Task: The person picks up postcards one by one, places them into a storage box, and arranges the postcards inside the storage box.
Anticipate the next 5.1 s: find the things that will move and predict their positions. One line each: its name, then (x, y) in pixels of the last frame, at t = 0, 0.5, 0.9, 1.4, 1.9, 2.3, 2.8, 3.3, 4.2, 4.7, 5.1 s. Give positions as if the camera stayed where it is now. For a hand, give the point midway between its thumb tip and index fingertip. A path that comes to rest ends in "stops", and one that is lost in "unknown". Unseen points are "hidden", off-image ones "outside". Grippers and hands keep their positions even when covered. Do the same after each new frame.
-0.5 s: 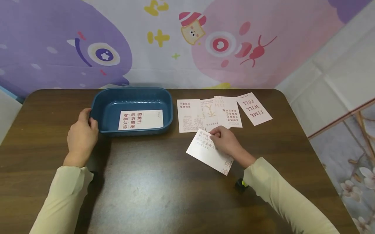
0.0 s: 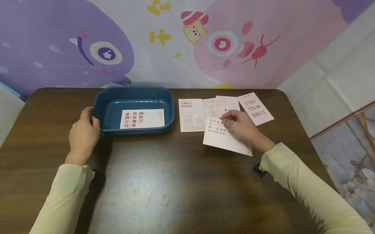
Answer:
white postcard with Chinese and Japanese lines and large red edge characters: (228, 136) (233, 121) (229, 114) (226, 109) (221, 105) (216, 103) (211, 101) (204, 99) (193, 97) (186, 96) (182, 96)
right hand: (219, 121) (220, 107) (216, 99) (212, 95) (208, 92) (204, 90) (198, 88) (192, 86) (181, 84) (174, 83) (171, 83)

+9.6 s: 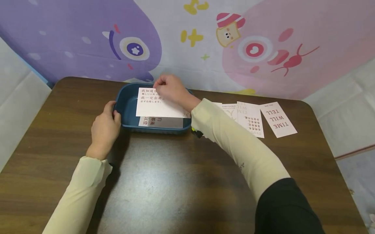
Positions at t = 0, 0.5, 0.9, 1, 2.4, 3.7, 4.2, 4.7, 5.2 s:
white postcard with Chinese and Japanese lines and large red edge characters: (163, 103) (162, 108) (161, 110) (161, 111) (160, 117) stops
right hand: (156, 90) (155, 95) (154, 97) (154, 97) (154, 108) (156, 109) (163, 102) (172, 99) (185, 97)

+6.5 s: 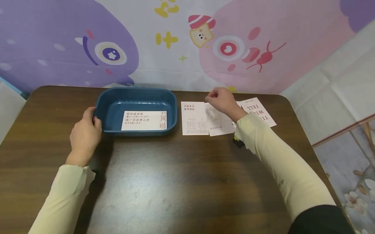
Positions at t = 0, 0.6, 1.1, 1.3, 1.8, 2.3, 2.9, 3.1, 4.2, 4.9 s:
right hand: (205, 100) (221, 103) (228, 106) (230, 107) (235, 110) (237, 112) (235, 115) (235, 116) (235, 116) (237, 112)

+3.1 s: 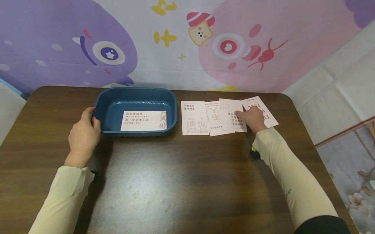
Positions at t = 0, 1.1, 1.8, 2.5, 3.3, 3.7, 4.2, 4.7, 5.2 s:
white postcard with red Chinese text and pale gold English lettering: (233, 115) (234, 115) (233, 114) (233, 114) (224, 116) (219, 113) (212, 108) (203, 106) (196, 105)
right hand: (236, 115) (236, 115) (238, 111) (240, 108) (224, 103) (216, 100) (207, 95) (197, 93) (190, 92)

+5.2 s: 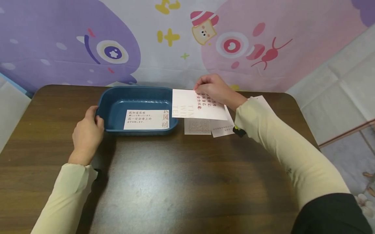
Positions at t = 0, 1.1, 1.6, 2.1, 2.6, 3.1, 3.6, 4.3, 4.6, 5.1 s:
white postcard with red Chinese text and pale gold English lettering: (199, 104) (185, 104) (180, 103) (174, 103) (170, 103) (167, 104) (162, 105) (157, 106) (155, 107) (152, 108)
right hand: (193, 91) (179, 91) (175, 91) (168, 91) (165, 90) (162, 91) (158, 92) (153, 94) (151, 94) (149, 96)

